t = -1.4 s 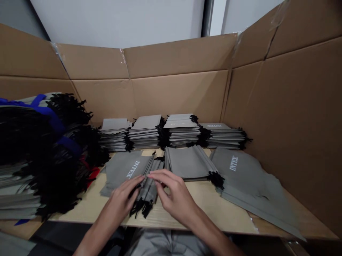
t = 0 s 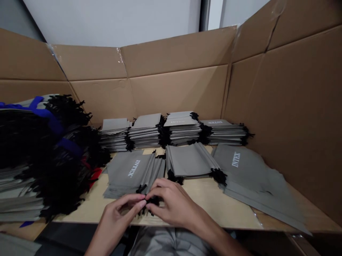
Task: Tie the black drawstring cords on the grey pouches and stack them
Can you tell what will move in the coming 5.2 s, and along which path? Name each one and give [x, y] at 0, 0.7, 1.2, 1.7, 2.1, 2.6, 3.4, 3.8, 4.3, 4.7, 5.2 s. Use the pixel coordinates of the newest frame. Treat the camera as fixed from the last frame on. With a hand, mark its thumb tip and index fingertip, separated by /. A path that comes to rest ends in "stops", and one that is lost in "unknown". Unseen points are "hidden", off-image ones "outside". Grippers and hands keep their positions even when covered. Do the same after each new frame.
left hand: [144, 202]/[145, 199] [144, 207]/[146, 204] [143, 210]/[146, 210] [142, 210]/[139, 200] [142, 213]/[139, 204] [143, 220]/[130, 220] [142, 203]/[129, 208] [143, 200]/[131, 205] [139, 205]/[140, 207] [140, 212]/[145, 205] [142, 209]/[143, 201]
right hand: [147, 207]/[144, 200] [151, 208]/[148, 204] [153, 211]/[149, 209] [152, 214]/[148, 211] [154, 217]/[149, 215] [153, 221]/[146, 219] [148, 214]/[145, 208] [146, 210]/[143, 205] [145, 213]/[144, 207] [147, 218]/[143, 211] [146, 216]/[141, 209]

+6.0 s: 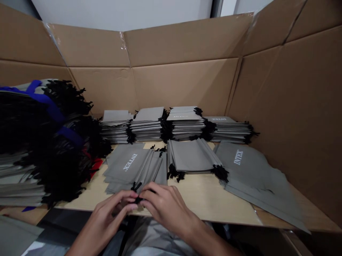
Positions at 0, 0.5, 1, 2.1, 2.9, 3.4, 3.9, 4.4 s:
left hand: [136, 203]/[136, 196] [138, 208]/[138, 196] [138, 203]/[142, 200] [139, 204]/[142, 195] [136, 204]/[138, 200] [136, 205]/[138, 197] [131, 205]/[132, 202] [130, 205]/[134, 204]
right hand: [141, 203]/[139, 200] [144, 200]/[143, 200] [146, 201]/[145, 205] [144, 200]/[145, 203] [146, 201]/[145, 202] [149, 204]/[142, 202] [149, 202]/[141, 200] [144, 201]/[140, 199]

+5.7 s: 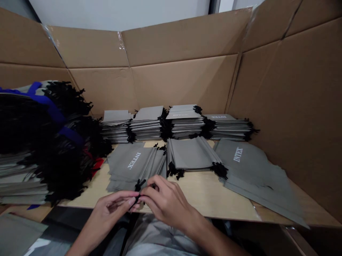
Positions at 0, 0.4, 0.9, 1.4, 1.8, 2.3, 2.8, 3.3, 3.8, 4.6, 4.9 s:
left hand: [135, 200]/[138, 196] [137, 196]/[140, 192] [138, 194]/[141, 189] [140, 195]/[139, 189] [144, 196]/[143, 193] [147, 199]/[146, 196] [143, 203]/[140, 194] [143, 207]/[140, 193] [143, 209]/[140, 195] [140, 213]/[128, 215] [142, 218]/[128, 214]
right hand: [141, 198]/[143, 195] [142, 202]/[143, 200] [145, 195]/[144, 193] [147, 195]/[145, 196] [148, 195]/[146, 198] [149, 198]/[147, 201] [155, 202]/[150, 202] [153, 206]/[150, 207] [146, 207]/[149, 209] [144, 216]/[149, 212] [151, 217]/[146, 214]

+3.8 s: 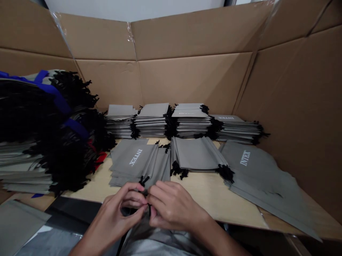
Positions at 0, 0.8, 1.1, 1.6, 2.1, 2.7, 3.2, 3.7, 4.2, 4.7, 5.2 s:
left hand: [145, 206]/[143, 192] [143, 210]/[131, 211] [144, 215]/[130, 210] [147, 212]/[131, 205] [148, 201]/[132, 202] [144, 199]/[142, 196] [141, 199]/[139, 194] [143, 200]/[134, 206] [143, 196]/[131, 203] [144, 195]/[143, 188] [141, 195]/[142, 188]
right hand: [149, 205]/[152, 207] [147, 213]/[152, 209] [153, 215]/[149, 211] [153, 213]/[149, 208] [155, 209]/[150, 208] [152, 202]/[149, 200] [148, 200]/[147, 199] [149, 205]/[148, 203] [151, 203]/[147, 201] [151, 198]/[149, 194] [148, 193]/[147, 192]

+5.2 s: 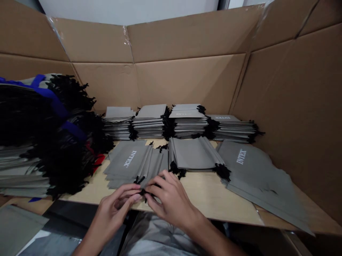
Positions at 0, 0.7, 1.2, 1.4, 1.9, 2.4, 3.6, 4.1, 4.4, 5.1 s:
left hand: [139, 196]/[140, 189] [140, 197]/[138, 188] [142, 199]/[144, 192] [141, 198]/[143, 195] [138, 199]/[138, 196] [140, 199]/[140, 197] [133, 199]/[134, 201] [135, 200]/[135, 206] [132, 199]/[130, 205] [138, 202]/[141, 203]
right hand: [146, 194]/[145, 193] [147, 193]/[145, 193] [145, 194]/[147, 195] [150, 195]/[148, 198] [147, 194]/[149, 199] [146, 197]/[146, 198] [139, 204]/[141, 196] [141, 204]/[145, 203] [142, 201]/[144, 198] [146, 202]/[146, 203]

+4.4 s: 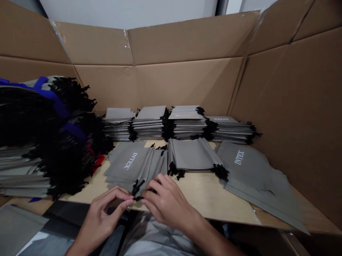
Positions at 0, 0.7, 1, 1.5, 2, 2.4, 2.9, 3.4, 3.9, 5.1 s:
left hand: [132, 199]/[129, 205] [137, 202]/[140, 203] [137, 201]/[138, 201] [125, 194]/[128, 185] [132, 196]/[125, 211] [127, 189]/[121, 206] [138, 204]/[141, 195] [134, 201]/[134, 200] [137, 203]/[137, 193] [132, 193]/[133, 193]
right hand: [142, 201]/[144, 198] [146, 202]/[145, 203] [148, 201]/[145, 203] [148, 198]/[148, 202] [146, 200]/[148, 204] [147, 198]/[148, 204] [144, 199]/[146, 201] [147, 200]/[147, 204] [146, 202]/[146, 197] [174, 178]/[164, 180]

